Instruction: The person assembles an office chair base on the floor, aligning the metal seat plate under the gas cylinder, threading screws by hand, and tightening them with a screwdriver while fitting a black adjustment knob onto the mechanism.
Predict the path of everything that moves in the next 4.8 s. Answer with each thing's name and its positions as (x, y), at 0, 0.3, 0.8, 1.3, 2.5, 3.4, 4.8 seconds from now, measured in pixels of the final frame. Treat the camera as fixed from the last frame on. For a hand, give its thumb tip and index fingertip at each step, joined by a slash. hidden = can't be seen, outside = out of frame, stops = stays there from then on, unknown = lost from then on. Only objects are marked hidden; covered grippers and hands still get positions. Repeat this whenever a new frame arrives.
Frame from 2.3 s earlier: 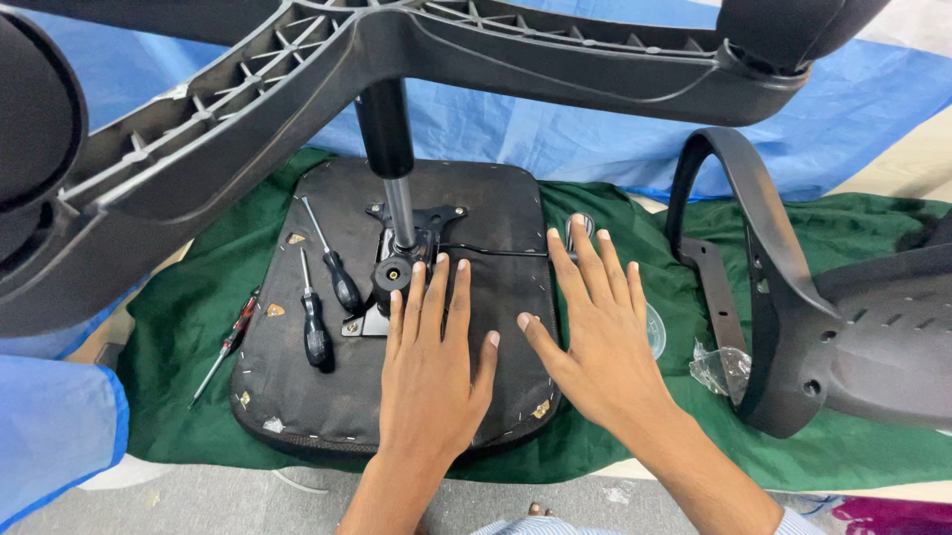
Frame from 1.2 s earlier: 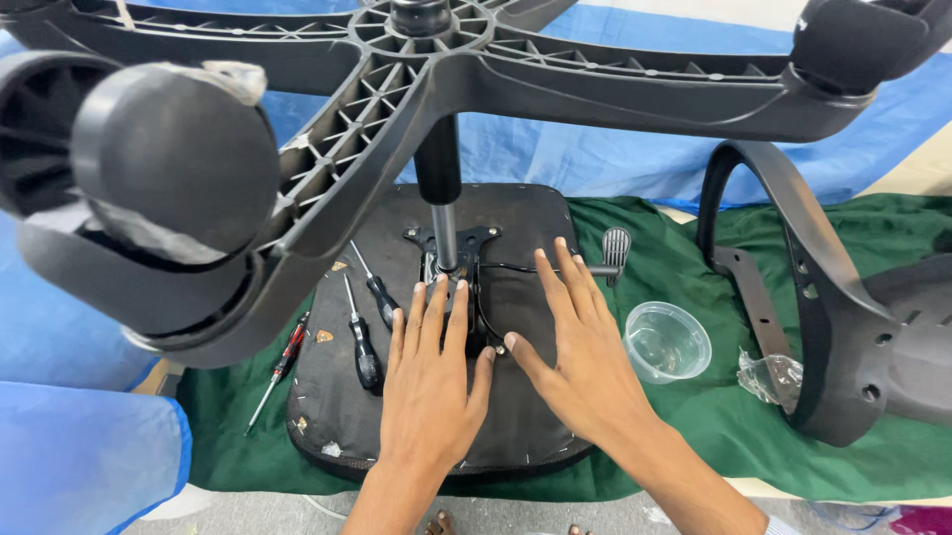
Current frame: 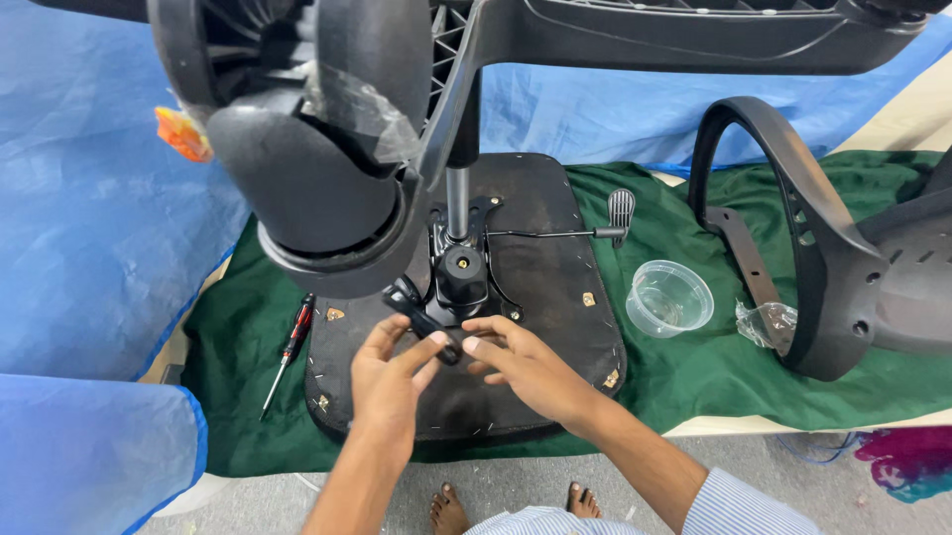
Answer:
black-handled screwdriver: (422, 322) (539, 301) (611, 313) (599, 331) (588, 294) (580, 288) (548, 275)
left hand: (438, 335)/(416, 318) (531, 336)/(526, 329) (504, 343)/(495, 322) (509, 329)/(507, 313) (519, 326)/(513, 315) (517, 325)/(508, 314) (516, 328)/(504, 317)
right hand: (472, 343)/(462, 329) (542, 336)/(529, 350) (644, 337)/(619, 333) (615, 347)/(611, 331) (586, 305)/(583, 291) (580, 300)/(582, 278) (531, 269)/(541, 253)

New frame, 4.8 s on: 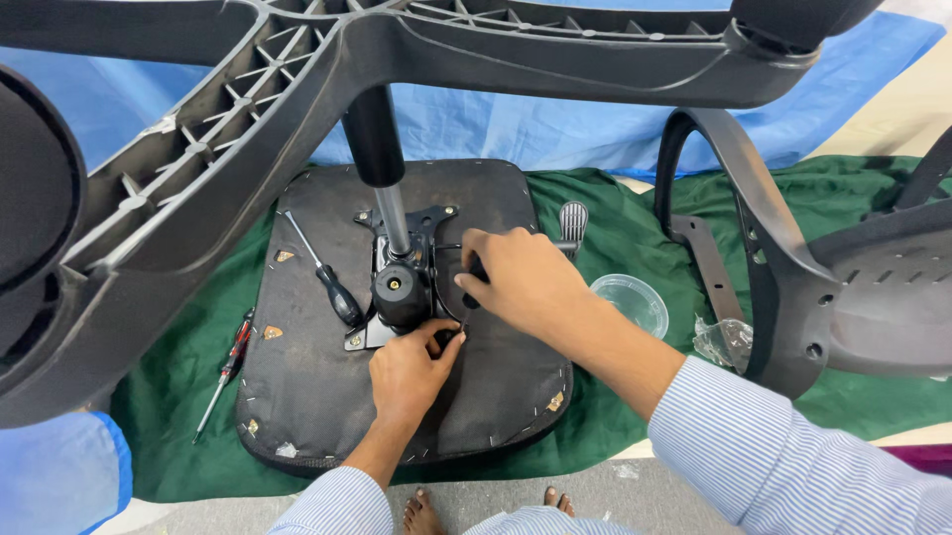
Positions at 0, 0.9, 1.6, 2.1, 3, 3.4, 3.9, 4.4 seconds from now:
left hand: (461, 339)/(452, 327) (459, 337)/(454, 326) (449, 240)/(454, 218) (509, 242)/(529, 260) (499, 277)/(505, 265) (493, 284)/(478, 263) (471, 301)/(462, 273) (466, 302)/(456, 273)
right hand: (462, 282)/(475, 265) (490, 300)/(458, 296) (466, 296)/(477, 254) (493, 297)/(489, 278) (515, 267)/(508, 248) (466, 280)/(478, 247) (468, 267)/(461, 244) (455, 278)/(450, 252)

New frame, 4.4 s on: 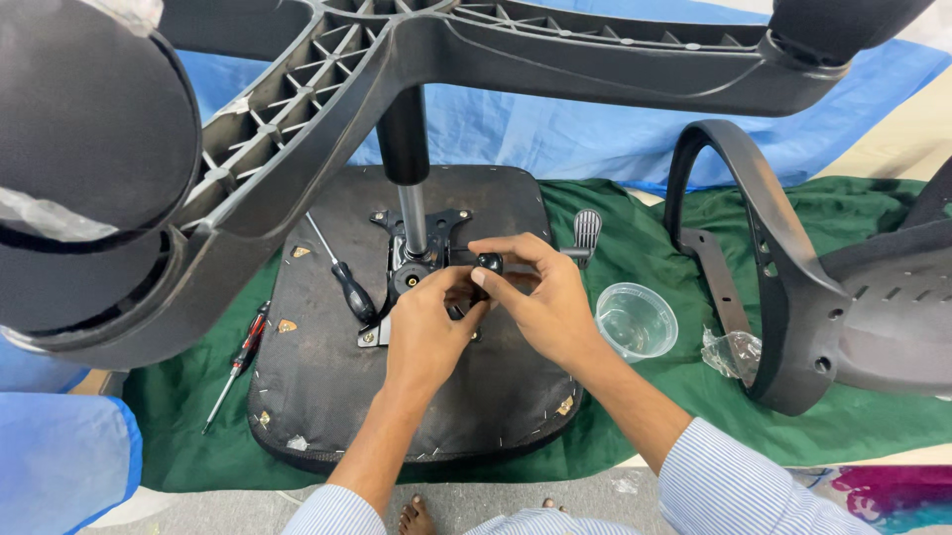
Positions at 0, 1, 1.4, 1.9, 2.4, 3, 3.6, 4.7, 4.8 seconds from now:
left hand: (486, 302)/(476, 274) (494, 309)/(479, 295) (485, 303)/(465, 288) (479, 337)/(475, 324) (475, 338)/(469, 327) (477, 338)/(469, 330) (473, 345)/(471, 331) (463, 299)/(455, 274) (470, 241)/(470, 216)
right hand: (477, 277)/(472, 252) (481, 272)/(472, 252) (471, 282)/(484, 265) (468, 314)/(457, 286) (497, 312)/(471, 264) (478, 288)/(505, 229) (470, 273)/(481, 247) (487, 284)/(490, 236) (486, 291)/(485, 248)

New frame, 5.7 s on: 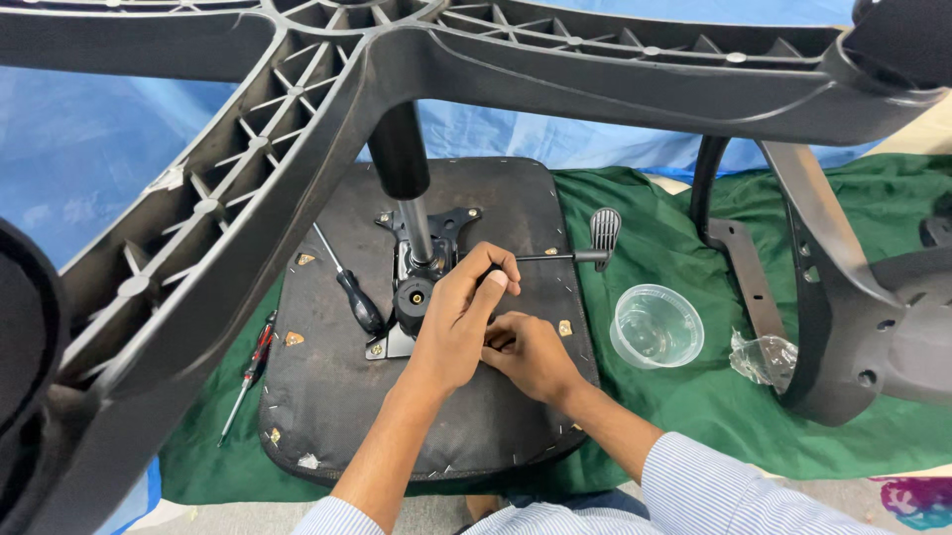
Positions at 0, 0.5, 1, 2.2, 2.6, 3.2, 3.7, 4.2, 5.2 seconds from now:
black-handled screwdriver: (484, 291) (480, 288) (479, 298) (480, 289) (496, 277) (488, 285) (503, 282) (484, 278) (488, 302)
left hand: (499, 273)/(514, 282) (506, 270)/(502, 274) (471, 271)/(503, 274) (472, 248)/(503, 248) (517, 267)/(520, 261) (479, 254)/(513, 242) (530, 270)/(506, 259) (506, 297)/(491, 254) (477, 353)/(476, 338)
right hand: (480, 351)/(489, 339) (483, 354)/(486, 342) (490, 356)/(489, 343) (483, 356)/(491, 343) (486, 352)/(492, 341) (487, 354)/(487, 339) (549, 272)/(528, 280) (468, 289)/(484, 261) (476, 313)/(483, 303)

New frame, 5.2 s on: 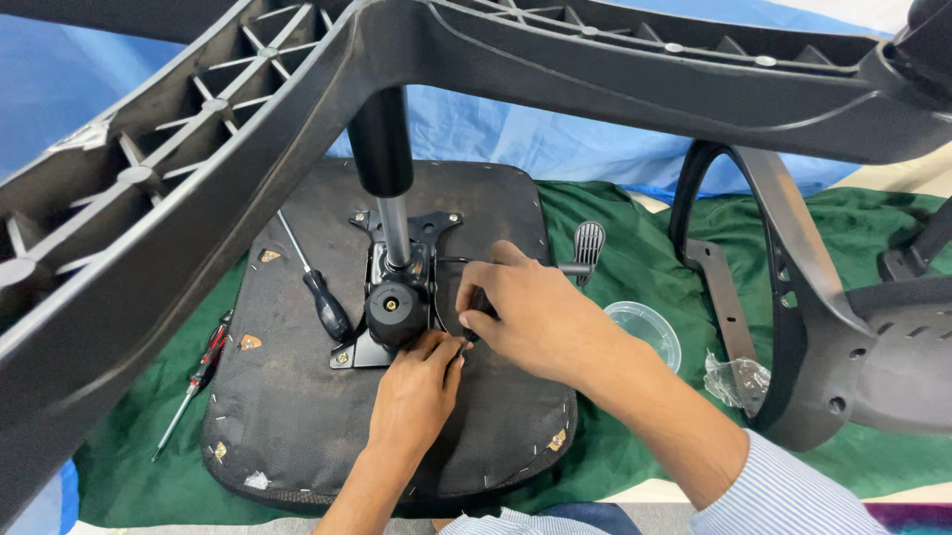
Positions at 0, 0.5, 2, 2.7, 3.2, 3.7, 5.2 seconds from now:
black-handled screwdriver: (478, 309) (472, 314) (471, 304) hidden hidden (480, 274) (466, 286)
left hand: (458, 362)/(459, 347) (460, 363)/(455, 348) (478, 380)/(456, 341) (510, 282)/(530, 273) (499, 286)/(534, 267) (481, 263)/(512, 255) (496, 276)/(474, 254)
right hand: (465, 319)/(472, 309) (499, 329)/(446, 333) (497, 263)/(473, 264) (472, 284)/(459, 283) (479, 296)/(462, 292) (462, 374)/(466, 352) (468, 367)/(464, 341)

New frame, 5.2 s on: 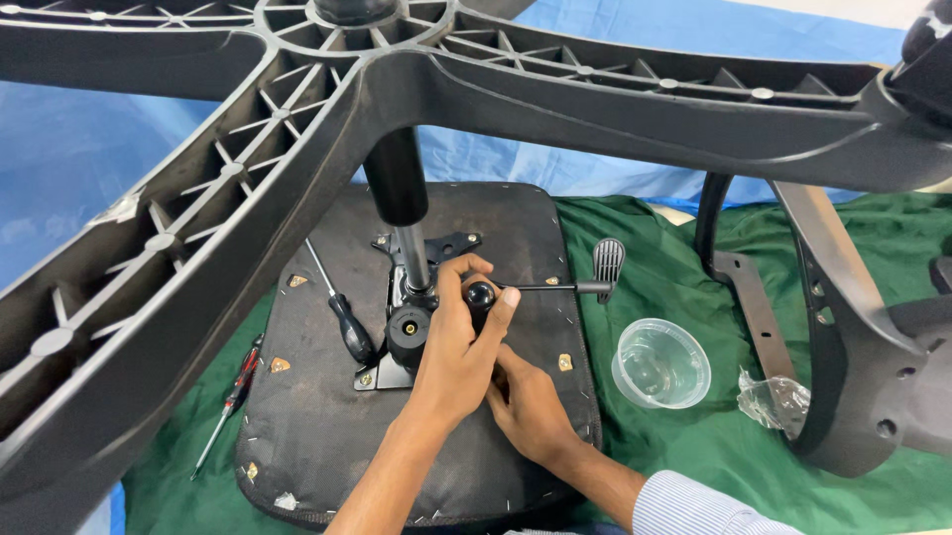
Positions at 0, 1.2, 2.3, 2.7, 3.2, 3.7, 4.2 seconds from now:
black-handled screwdriver: (479, 305) (503, 308) (493, 326) (478, 327) (500, 320) (481, 321) (484, 320)
left hand: (508, 294)/(486, 272) (520, 334)/(513, 293) (481, 378)/(485, 361) (483, 379)/(476, 366) (477, 377)/(481, 357) stops
right hand: (486, 383)/(481, 357) (488, 308)/(527, 300) (515, 347)/(487, 332) (478, 336)/(469, 308) (486, 337)/(486, 299) (485, 342)/(460, 301) (467, 333)/(463, 301)

